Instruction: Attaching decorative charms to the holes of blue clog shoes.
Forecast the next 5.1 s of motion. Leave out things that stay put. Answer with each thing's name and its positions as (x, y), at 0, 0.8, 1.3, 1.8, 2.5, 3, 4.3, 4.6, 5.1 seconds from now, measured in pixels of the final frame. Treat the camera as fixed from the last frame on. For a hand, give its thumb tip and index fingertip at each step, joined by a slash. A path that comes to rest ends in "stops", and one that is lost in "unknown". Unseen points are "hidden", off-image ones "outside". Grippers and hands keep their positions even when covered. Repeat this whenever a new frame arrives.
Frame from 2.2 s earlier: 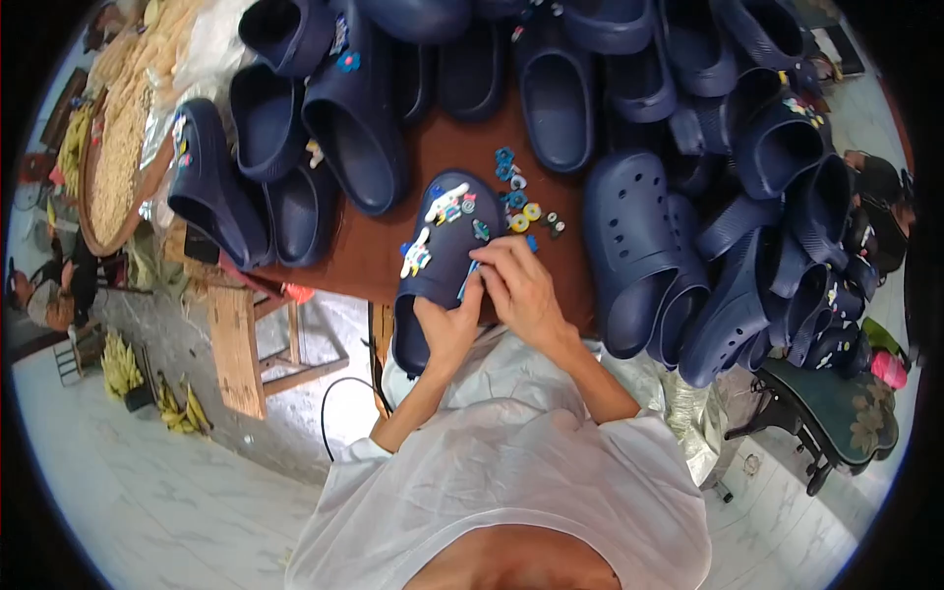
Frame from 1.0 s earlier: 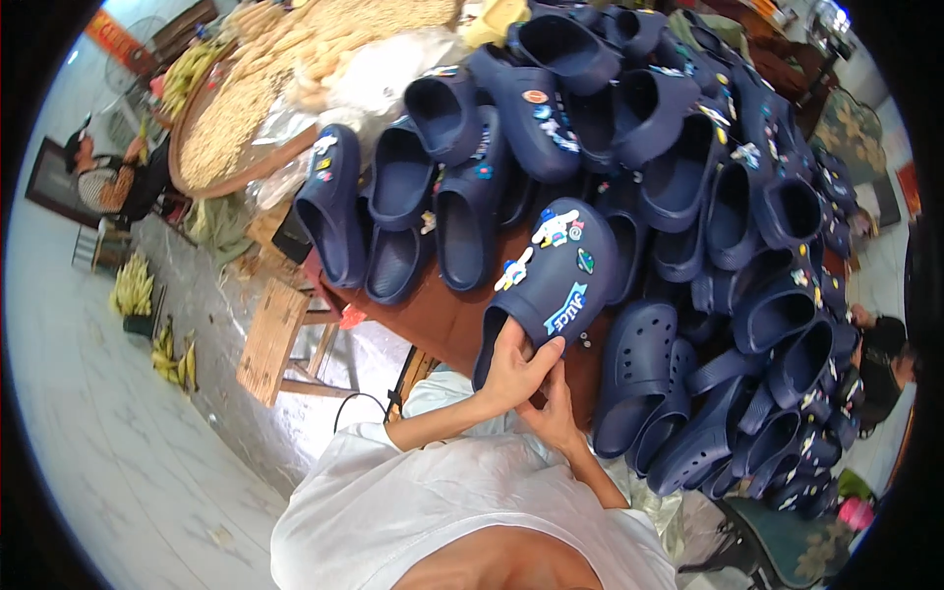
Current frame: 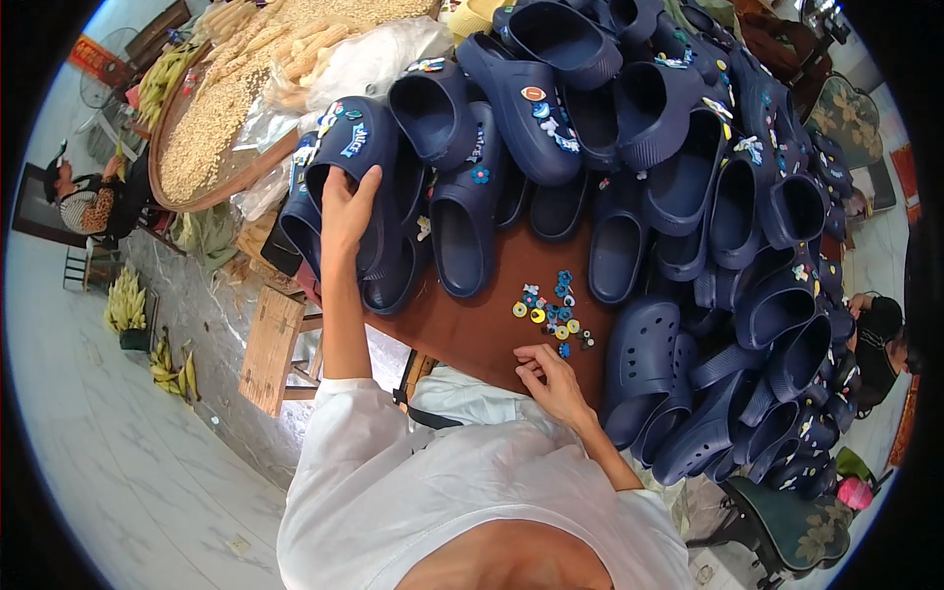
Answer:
navy clog with Alice and white puppy charms: (361, 180) (352, 189) (355, 172) (353, 179) (381, 165) (494, 101) (505, 144) stops
navy clog with white, yellow and pink charms: (301, 206) (301, 206) (301, 206) (308, 220) (310, 205) (379, 186) (386, 204) stops
bunch of small blue and yellow charms: (550, 307) (550, 307) (550, 307) (550, 307) (550, 307) (550, 307) (550, 307) (560, 305) (576, 312)
left hand: (377, 165)/(364, 149) (356, 191)/(344, 173) (356, 178)/(345, 161) (322, 219)/(314, 215) (309, 207)/(313, 192) (419, 182)/(406, 181) (501, 307)/(501, 280) (551, 327)/(538, 281) (570, 292)/(565, 254)
right hand: (521, 370)/(520, 352) (530, 373)/(529, 359) (527, 376)/(525, 361) (473, 324)/(472, 303) (409, 246)/(436, 189) (518, 148)/(539, 137) (562, 362)/(582, 333) (557, 364)/(587, 333) (570, 371)/(590, 342)

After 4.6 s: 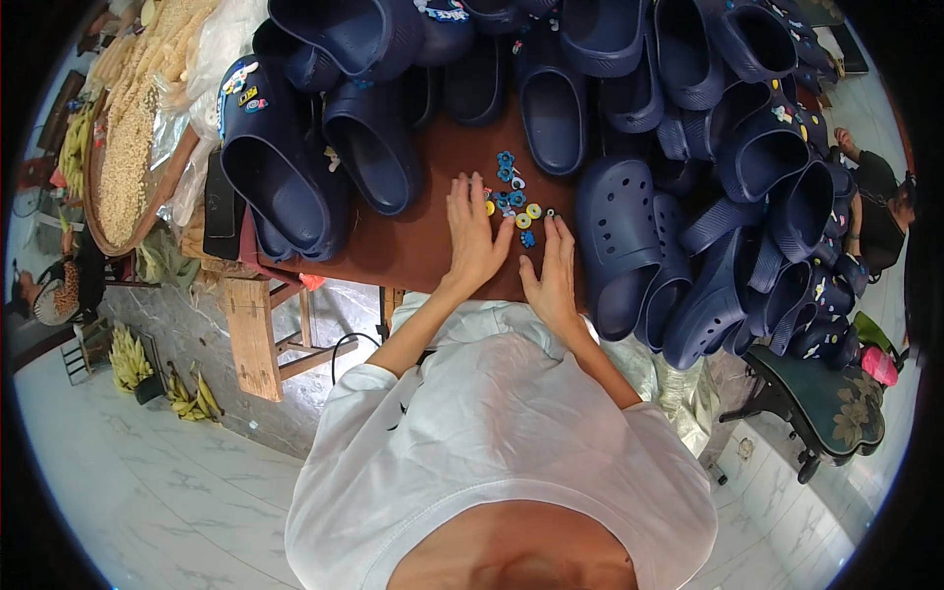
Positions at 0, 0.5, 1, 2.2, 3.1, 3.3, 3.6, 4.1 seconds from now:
navy clog with open holes: (618, 243) (618, 243) (623, 236) (480, 208) (473, 195) stops
round yellow eye charm: (534, 211) (534, 210) hidden hidden (557, 219) (557, 219) hidden hidden
bunch of small blue and yellow charms: (509, 193) (533, 194) (555, 204) (555, 192) stops
left hand: (507, 219)/(476, 174) (517, 175)/(499, 137) (554, 229)/(545, 184) (456, 224)/(445, 190) (456, 234)/(454, 213) (483, 260)/(486, 247) (488, 236)/(487, 214) (484, 192)/(487, 182)
right hand: (526, 258)/(549, 216) (541, 262)/(554, 225) (617, 283)/(643, 267) (470, 248)/(476, 213) (536, 263)/(533, 252) (562, 241)/(564, 232) (563, 220)/(570, 207) (564, 212)/(565, 201)

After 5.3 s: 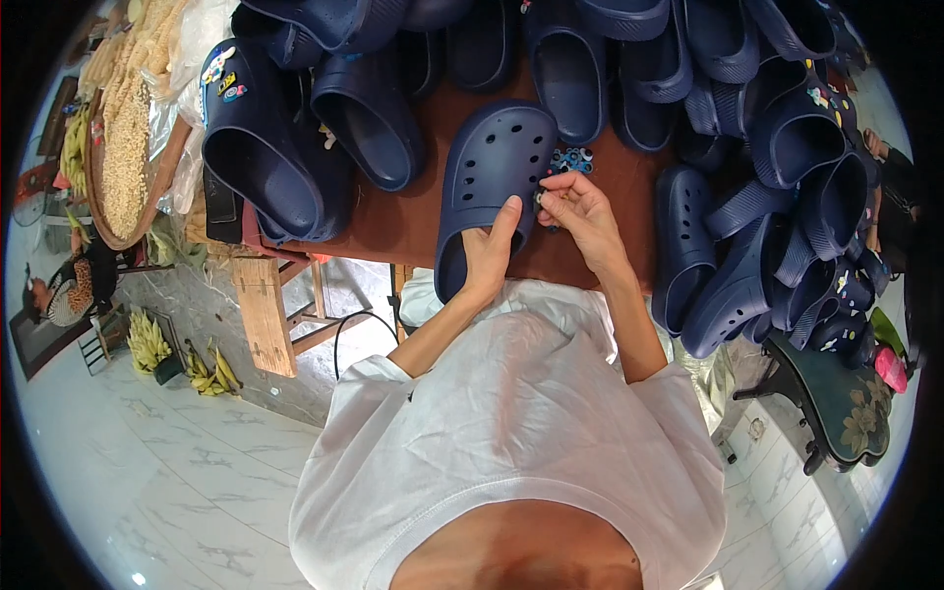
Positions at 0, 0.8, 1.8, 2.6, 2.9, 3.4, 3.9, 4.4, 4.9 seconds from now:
navy clog with open holes: (490, 192) (495, 199) (492, 202) (469, 203) (473, 200) (477, 205) (479, 210) (477, 209) (471, 207)
small black and white charm: (540, 198) (540, 214) (536, 226) (508, 202) (515, 198) (523, 211) (531, 222) (525, 222) (512, 213)
pink and white cartoon charm: hidden hidden hidden (574, 192) (563, 183) (536, 189) (532, 205) (524, 201) (509, 194)
left hand: (511, 198)/(508, 186) (520, 218)/(510, 198) (533, 233)/(523, 217) (492, 201)/(491, 196) (487, 194)/(491, 182) (498, 205)/(501, 191) (516, 222)/(508, 201) (509, 223)/(506, 209) (488, 211)/(493, 199)
right hand: (543, 197)/(542, 187) (540, 213)/(545, 211) (535, 227)/(539, 226) (573, 196)/(578, 192) (565, 189)/(576, 188) (547, 191)/(550, 191) (534, 206)/(540, 205) (524, 209)/(529, 207) (592, 186)/(591, 177)

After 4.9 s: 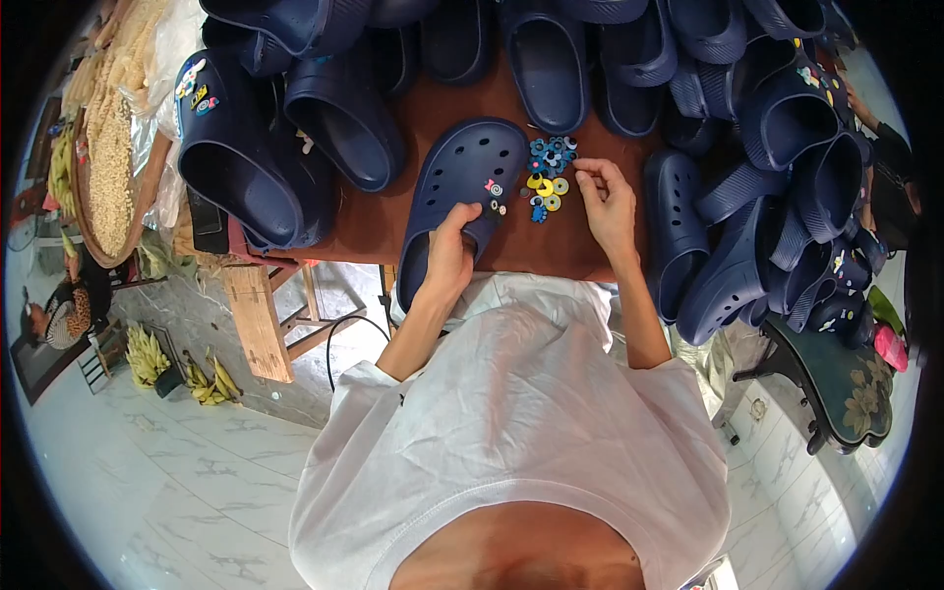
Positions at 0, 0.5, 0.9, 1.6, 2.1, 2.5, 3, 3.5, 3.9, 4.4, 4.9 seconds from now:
navy clog with open holes: (454, 204) (454, 205) (460, 206) (462, 212) (462, 212) (465, 216) (466, 214) (480, 222) (470, 220) (469, 226) (475, 233)
small black and white charm: (497, 206) (500, 207) (505, 212) (518, 222) (519, 219) (523, 225) (524, 221) (534, 242) (527, 234) (525, 244) hidden
pink and white cartoon charm: (493, 187) (495, 188) (501, 192) (517, 204) (518, 201) (524, 207) (522, 203) (532, 223) (525, 216) (527, 227) (533, 234)
round yellow eye charm: (561, 186) (562, 186) (536, 182) (526, 194) (531, 189) (529, 190) (530, 188) (542, 206) (536, 199) (540, 210) (542, 218)
left hand: (473, 206)/(477, 193) (474, 207)/(480, 194) (483, 214)/(486, 207) (506, 228)/(505, 214) (511, 231)/(507, 210) (518, 235)/(516, 221) (511, 227)/(509, 214) (518, 254)/(518, 236) (516, 246)/(514, 230) (517, 256)/(520, 247) (525, 269)/(524, 266)
right hand: (579, 174)/(577, 165) (563, 191)/(571, 181) (544, 186)/(544, 175) (536, 194)/(529, 181) (530, 199)/(530, 182) (539, 201)/(534, 190) (534, 196)/(534, 175) (538, 204)/(538, 160) (535, 204)/(546, 168) (539, 214)/(545, 207) (540, 223)/(548, 219)

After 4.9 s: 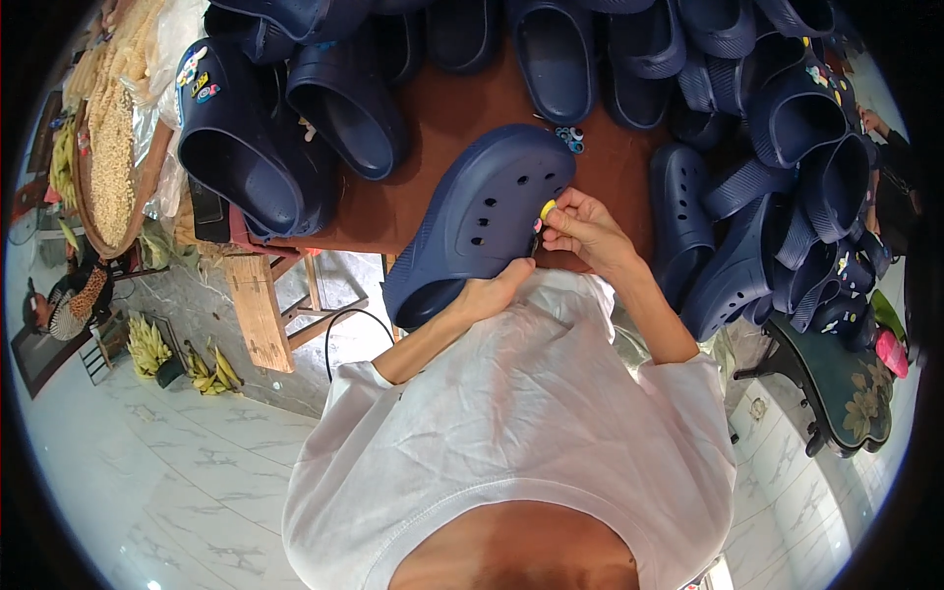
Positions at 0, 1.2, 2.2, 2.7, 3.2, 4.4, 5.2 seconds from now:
navy clog with open holes: (479, 223) (455, 211) (459, 210) (467, 204) (451, 209) (466, 251) (469, 234)
small black and white charm: hidden (497, 226) (510, 222) (523, 223) (512, 221) (518, 257) (512, 242)
pink and white cartoon charm: (538, 226) (494, 207) (508, 201) (525, 203) (515, 203) (520, 238) (512, 224)
round yellow eye charm: (547, 209) (506, 190) (521, 186) (540, 190) (528, 190) (534, 226) (527, 213)
blue paw charm: (544, 205) (544, 205) (550, 208) (556, 174) (532, 176) (535, 213) (526, 198)
left hand: (530, 260)/(529, 257) (474, 231)/(481, 214) (491, 227)/(490, 206) (510, 227)/(507, 207) (502, 225)/(501, 203) (501, 261)/(508, 243) (488, 239)/(497, 224)
right hand: (546, 215)/(553, 210) (581, 181)/(579, 176) (551, 215)/(561, 204) (567, 174)/(565, 163) (544, 173)/(546, 161) (540, 206)/(536, 153) (535, 195)/(539, 150)

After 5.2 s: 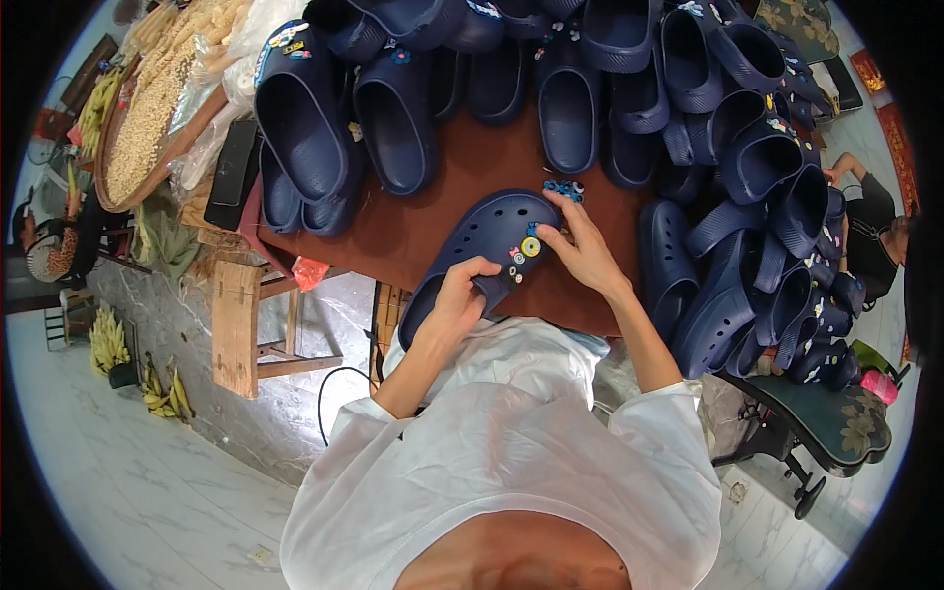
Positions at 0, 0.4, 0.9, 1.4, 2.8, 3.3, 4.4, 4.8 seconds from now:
navy clog with open holes: (475, 261) (470, 248) (465, 241) (471, 247) (473, 255) (478, 251) (468, 249) (470, 250)
small black and white charm: (515, 273) (506, 256) (499, 254) (517, 264) hidden hidden (503, 266) (513, 269)
pink and white cartoon charm: (516, 255) (505, 238) (495, 237) (517, 247) (528, 261) (532, 260) (502, 247) (513, 251)
round yellow eye charm: (531, 246) (517, 226) (503, 223) (527, 232) (536, 249) (541, 247) (513, 235) (524, 237)
blue paw charm: (533, 230) (520, 210) (505, 204) (530, 215) (542, 234) (546, 232) (516, 215) (529, 219)
white mouse-shaped charm: hidden hidden (562, 194) (555, 193) (540, 223) (540, 218) (497, 202) (511, 205)
left hand: (493, 266)/(502, 256) (479, 250)/(488, 226) (458, 254)/(467, 227) (486, 265)/(490, 243) (516, 285)/(518, 260) (515, 285)/(521, 259) (469, 261)/(475, 234) (485, 264)/(487, 243)
right hand: (540, 230)/(546, 194) (593, 213)/(591, 205) (569, 208)/(567, 193) (558, 197)/(554, 190) (539, 221)/(533, 182) (540, 220)/(541, 180) (555, 242)/(558, 228) (552, 243)/(555, 230)

